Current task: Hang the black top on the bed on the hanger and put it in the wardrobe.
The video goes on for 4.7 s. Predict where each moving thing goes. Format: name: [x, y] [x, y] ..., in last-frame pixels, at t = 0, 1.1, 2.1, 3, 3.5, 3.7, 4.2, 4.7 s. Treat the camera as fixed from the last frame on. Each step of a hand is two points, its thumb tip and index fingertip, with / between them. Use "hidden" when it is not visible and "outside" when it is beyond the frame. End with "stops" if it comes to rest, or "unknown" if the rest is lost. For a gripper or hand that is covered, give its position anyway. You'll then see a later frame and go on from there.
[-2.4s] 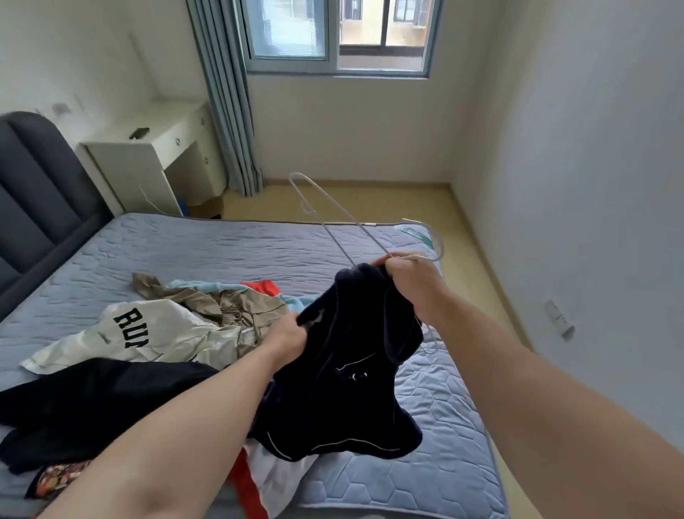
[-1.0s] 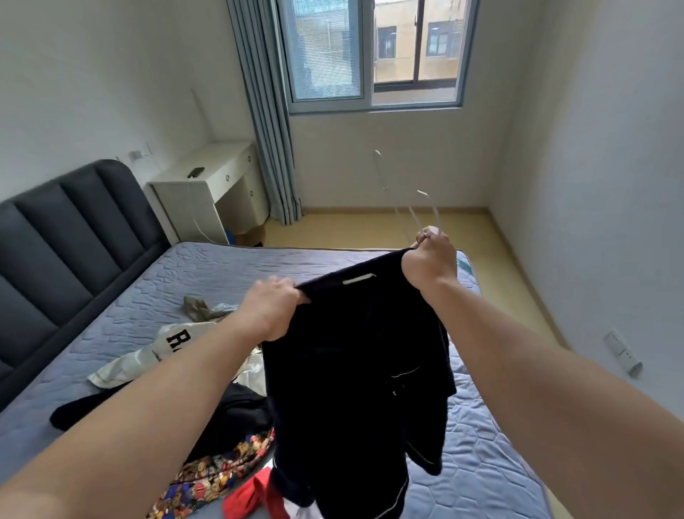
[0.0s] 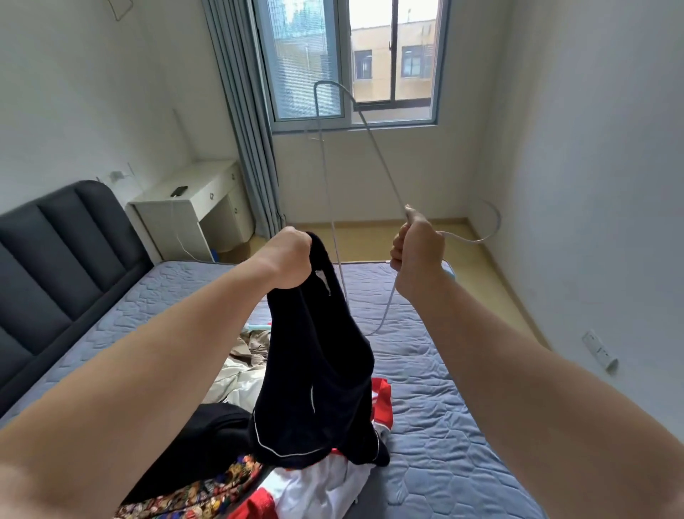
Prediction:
black top with white piping: [312, 369] [313, 390] [298, 358] [302, 367] [319, 387] [323, 389] [331, 375] [326, 371]
white wire hanger: [369, 214] [347, 234] [331, 247] [328, 288] [323, 297] [317, 296] [323, 270] [317, 264]
left hand: [296, 254]/[305, 253] [272, 270]/[317, 255] [263, 248]/[307, 223] [208, 257]/[243, 234] [289, 291]/[309, 282] [301, 287]/[301, 286] [293, 262]/[295, 271] [289, 254]/[286, 265]
right hand: [405, 210]/[403, 239] [366, 275]/[381, 283] [365, 271]/[363, 278] [345, 285]/[355, 305] [329, 255]/[332, 279] [322, 253]/[333, 289] [357, 286]/[374, 263] [391, 264]/[398, 263]

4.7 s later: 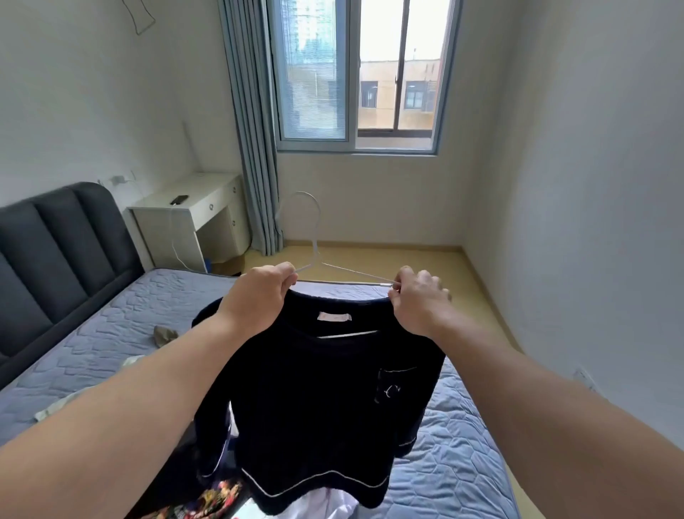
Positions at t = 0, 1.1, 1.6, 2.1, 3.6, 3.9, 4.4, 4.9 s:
black top with white piping: [318, 396] [335, 383] [332, 375] [337, 377] [464, 396] [482, 407] [633, 502] hidden
white wire hanger: [317, 284] [322, 275] [325, 272] [338, 265] [468, 289] [502, 289] outside hidden
left hand: [290, 272]/[286, 283] [297, 260]/[290, 264] [298, 262]/[298, 263] [258, 282]/[256, 286] [451, 259]/[433, 272] [482, 266]/[471, 273] outside unknown
right hand: [391, 288]/[398, 288] [397, 273]/[422, 281] [385, 280]/[408, 282] [410, 262]/[418, 272] [509, 293]/[535, 317] [558, 303]/[579, 332] outside unknown

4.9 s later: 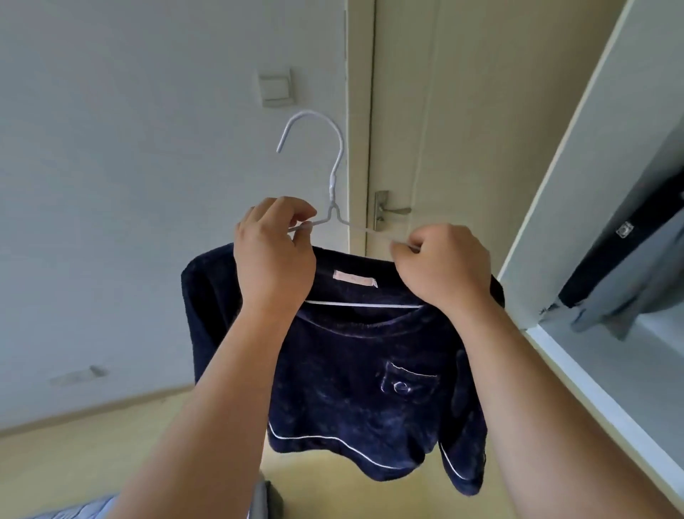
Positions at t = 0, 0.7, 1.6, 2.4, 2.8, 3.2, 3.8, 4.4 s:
black top with white piping: [347, 369] [551, 305] outside outside outside outside outside outside
white wire hanger: [335, 235] [581, 211] outside outside outside outside outside outside
left hand: [300, 230]/[311, 215] [565, 192]/[591, 196] outside outside outside outside outside outside
right hand: [404, 249]/[433, 263] [646, 220]/[664, 237] outside outside outside outside outside outside

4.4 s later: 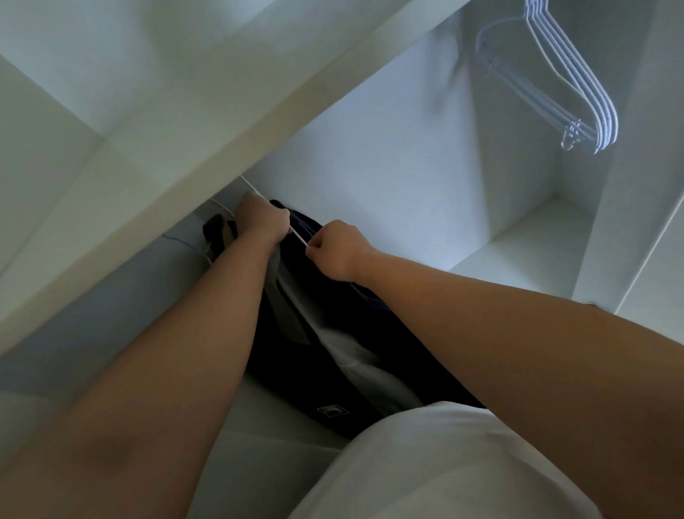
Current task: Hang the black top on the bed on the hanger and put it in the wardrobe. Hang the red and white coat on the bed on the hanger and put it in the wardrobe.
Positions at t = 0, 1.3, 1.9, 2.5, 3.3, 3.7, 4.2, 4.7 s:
black top with white piping: [379, 326] [457, 305] [457, 305] [457, 305] [457, 305] [457, 305] hidden hidden
white wire hanger: [289, 227] [274, 219] [274, 219] [274, 219] [274, 219] hidden hidden hidden
white wire hanger: hidden [580, 54] [556, 71] [531, 76] [544, 114] outside hidden hidden
left hand: [281, 211]/[278, 216] [588, 68]/[577, 88] [575, 89]/[574, 90] [555, 93]/[554, 95] [591, 112]/[589, 135] [677, 265]/outside unknown
right hand: [316, 246]/[328, 261] [658, 106]/[642, 115] [602, 96]/[608, 92] [629, 102]/[639, 89] [678, 152]/[668, 164] outside unknown

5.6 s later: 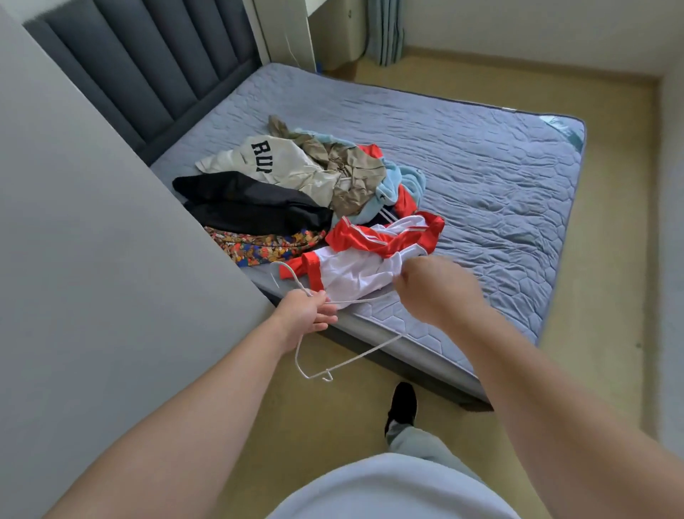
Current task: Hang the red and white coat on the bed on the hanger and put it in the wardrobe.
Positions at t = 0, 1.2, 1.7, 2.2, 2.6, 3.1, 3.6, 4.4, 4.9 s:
white wire hanger: [342, 323] [360, 229] [373, 234] [380, 251] [383, 248] [404, 243] [414, 225] [371, 227] [367, 210]
red and white jacket: [363, 257] [363, 257] [368, 256] [373, 262] [370, 231] [355, 216] [365, 185] [310, 203] [304, 296]
left hand: [321, 293]/[327, 302] [324, 220]/[324, 216] [336, 237]/[342, 232] [360, 256]/[358, 257] [359, 203]/[362, 206] [359, 139]/[373, 143] [348, 59]/[367, 54] [265, 50]/[282, 50] [249, 284]/[260, 293]
right hand: [405, 270]/[409, 284] [356, 210]/[361, 225] [376, 232]/[368, 248] [388, 236]/[380, 248] [398, 226]/[389, 239] [423, 210]/[417, 228] [438, 167]/[421, 186] [332, 203]/[344, 199] [328, 197]/[344, 182]

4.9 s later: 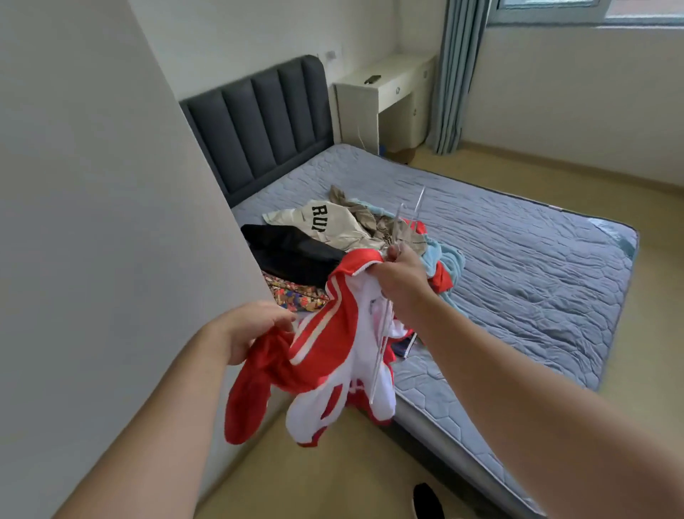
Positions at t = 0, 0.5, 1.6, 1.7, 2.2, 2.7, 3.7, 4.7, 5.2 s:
white wire hanger: [395, 284] [377, 271] [330, 230] [331, 229] [310, 256] [326, 268] [349, 287] [356, 261] [361, 273]
red and white jacket: [331, 348] [383, 372] [364, 361] [366, 364] [384, 372] [391, 364] [385, 373] [395, 360] [393, 382]
left hand: [290, 327]/[296, 336] [331, 296]/[344, 300] [285, 311]/[308, 298] [279, 318]/[300, 302] [277, 300]/[298, 267] [228, 309]/[266, 261] [200, 301]/[224, 278] [295, 293]/[298, 260] [344, 290]/[340, 294]
right hand: [366, 268]/[381, 259] [366, 314]/[362, 296] [379, 240]/[411, 259] [384, 242]/[410, 254] [371, 272]/[395, 281] [392, 255]/[401, 284] [396, 275]/[416, 291] [344, 247]/[366, 274] [335, 264]/[362, 287]

